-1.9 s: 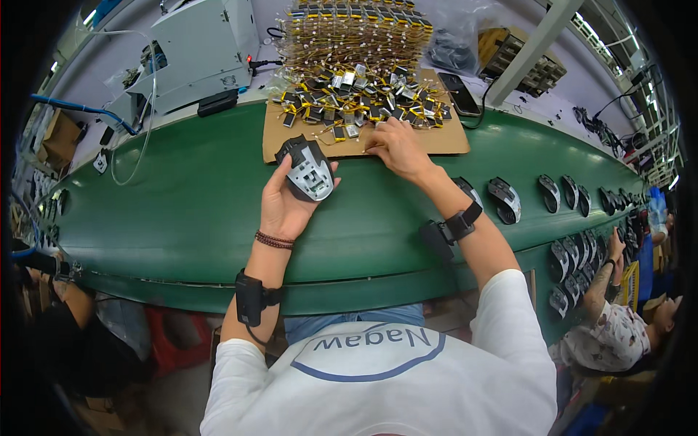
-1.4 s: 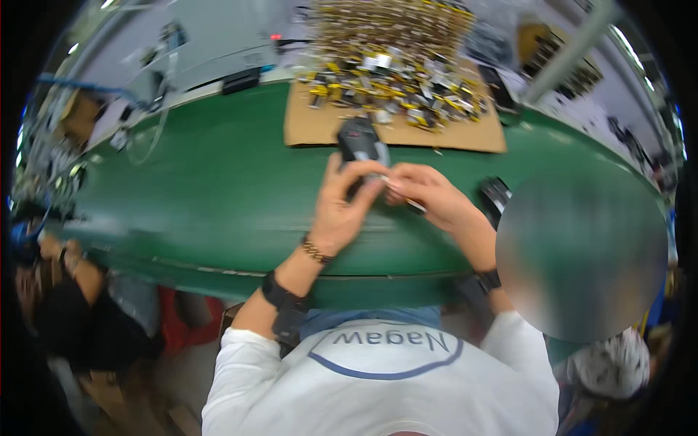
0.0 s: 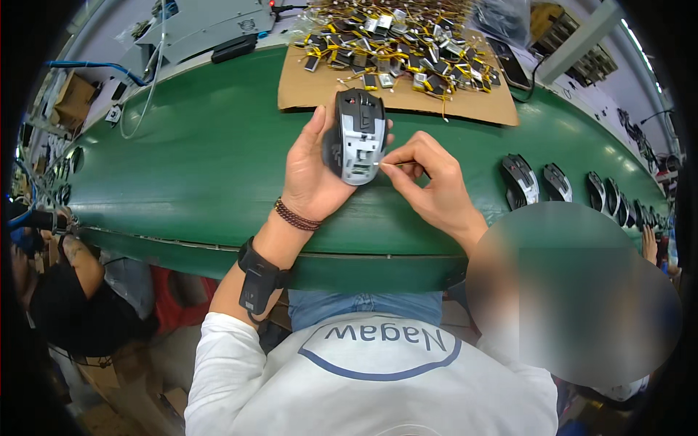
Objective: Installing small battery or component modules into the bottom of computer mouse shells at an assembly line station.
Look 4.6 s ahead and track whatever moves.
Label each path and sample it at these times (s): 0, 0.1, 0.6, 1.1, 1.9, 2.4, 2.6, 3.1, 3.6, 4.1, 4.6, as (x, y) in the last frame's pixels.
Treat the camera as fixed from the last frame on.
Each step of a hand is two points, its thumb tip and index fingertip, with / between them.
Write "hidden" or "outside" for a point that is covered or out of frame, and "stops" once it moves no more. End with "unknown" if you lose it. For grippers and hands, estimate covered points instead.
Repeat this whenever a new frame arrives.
black and silver mouse shell: (357, 136) (358, 141) (363, 143) (358, 147) (344, 140) (346, 136) (342, 138) (343, 137) (344, 139) (357, 142) (360, 153)
small battery with wire lead: hidden hidden hidden hidden (409, 152) (376, 150) (360, 164) (362, 161) (360, 166) stops
left hand: (320, 107)/(364, 100) (324, 112)/(362, 103) (336, 117)/(356, 95) (329, 123)/(360, 114) (311, 120)/(348, 109) (315, 114)/(352, 106) (311, 120)/(350, 106) (310, 119)/(348, 105) (312, 124)/(347, 109) (327, 122)/(366, 112) (332, 130)/(366, 122)
right hand: (390, 170)/(395, 165) (386, 179)/(391, 174) (381, 181)/(388, 177) (373, 185)/(380, 179) (392, 160)/(394, 154) (381, 162)/(379, 151) (375, 173)/(376, 162) (383, 175)/(377, 163) (376, 178)/(370, 163) (375, 170)/(381, 159) (381, 179)/(378, 171)

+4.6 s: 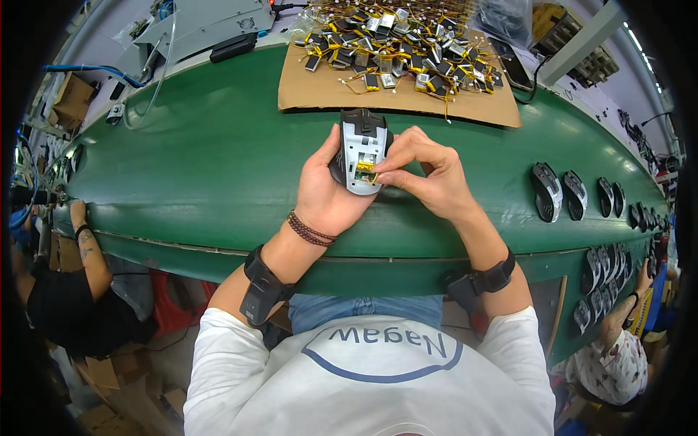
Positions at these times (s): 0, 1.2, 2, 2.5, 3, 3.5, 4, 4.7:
black and silver mouse shell: (362, 152) (357, 153) (362, 151) (367, 151) (450, 167) (483, 186) stops
small battery with wire lead: (365, 167) (367, 170) (366, 170) (379, 168) hidden hidden hidden (499, 204)
pile of loose batteries: (397, 54) (397, 54) (397, 54) (397, 54) (397, 54) (436, 66) (409, 60) (402, 68)
left hand: (334, 128)/(368, 119) (332, 130)/(369, 127) (337, 128)/(374, 124) (341, 132)/(380, 127) (382, 144)/(396, 131) (443, 74)/(437, 42) (437, 56)/(429, 38) (395, 67)/(390, 39)
right hand: (384, 178)/(380, 170) (375, 189)/(379, 183) (378, 184)/(384, 168) (381, 181)/(396, 161) (439, 175)/(458, 139) (499, 66)/(492, 53) (477, 66)/(479, 54) (453, 67)/(465, 58)

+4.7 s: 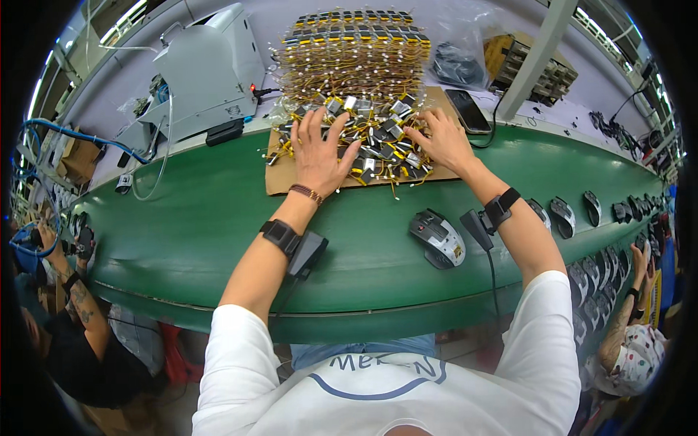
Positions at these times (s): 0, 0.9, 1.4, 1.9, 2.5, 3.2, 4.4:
small battery with wire lead: hidden hidden (401, 160) (394, 221) (382, 234) hidden hidden
pile of loose batteries: (365, 140) (347, 135) (354, 136) stops
left hand: (355, 145)/(347, 121) (386, 169)/(401, 148) (266, 152)/(255, 137) (284, 156)/(279, 148) (344, 179)/(346, 175) (345, 222)/(343, 220) (326, 219)/(325, 229)
right hand: (408, 131)/(420, 119) (387, 92)/(392, 89) (400, 152)/(396, 144) (377, 201)/(374, 201) (373, 211)/(371, 210) (355, 229)/(353, 229) (333, 231)/(336, 232)

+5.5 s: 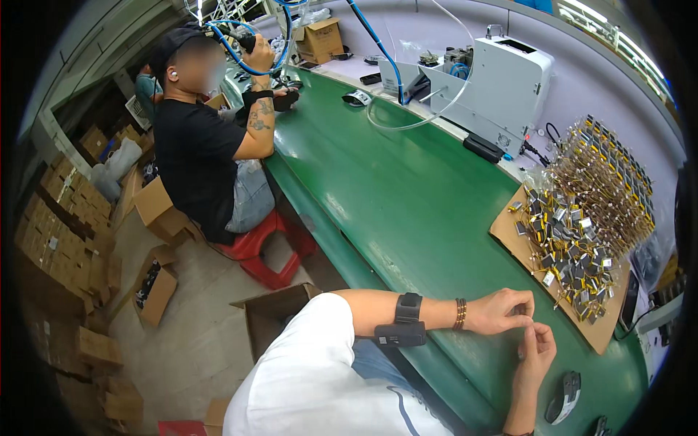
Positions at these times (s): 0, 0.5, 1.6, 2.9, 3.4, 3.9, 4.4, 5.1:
left hand: (530, 324)/(524, 315) (531, 325)/(524, 317) (532, 324)/(526, 315) (529, 323)/(523, 316) (526, 318)/(521, 315) (521, 319)/(515, 315) (516, 304)/(507, 303) (514, 302)/(511, 302)
right hand: (530, 326)/(528, 328) (530, 328)/(529, 329) (531, 327)/(530, 328) (530, 324)/(528, 326) (526, 323)/(525, 325) (522, 324)/(521, 327) (513, 307)/(513, 309) (511, 304)/(508, 304)

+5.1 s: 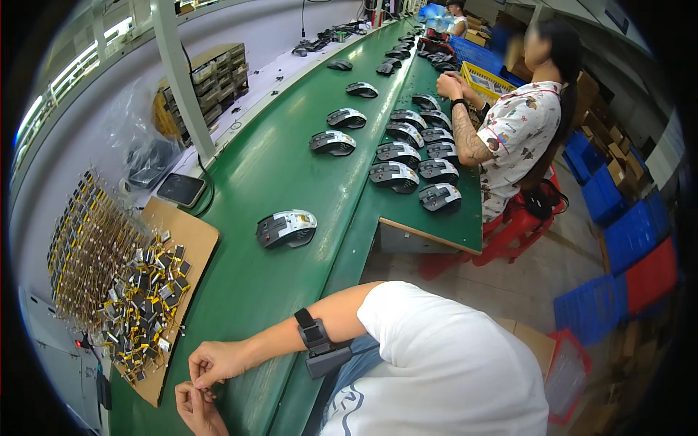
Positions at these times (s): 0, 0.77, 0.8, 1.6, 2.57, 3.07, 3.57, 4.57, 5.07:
left hand: (194, 390)/(196, 390) (207, 369)/(210, 367) (208, 359)/(210, 357) (205, 360)/(207, 360) (205, 357)/(207, 358) (203, 369)/(204, 365) unknown
right hand: (198, 387)/(201, 384) (208, 366)/(212, 363) (210, 354)/(214, 353) stops

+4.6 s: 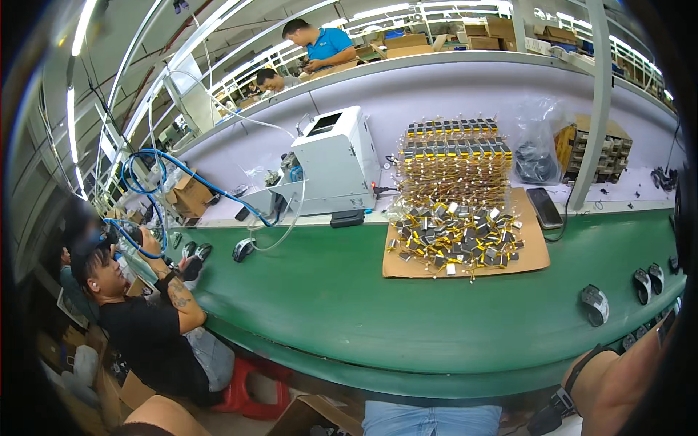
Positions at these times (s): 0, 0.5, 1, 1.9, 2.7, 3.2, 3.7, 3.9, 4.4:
small battery with wire lead: hidden hidden hidden hidden hidden (503, 305) (480, 321) (473, 326) (472, 323)

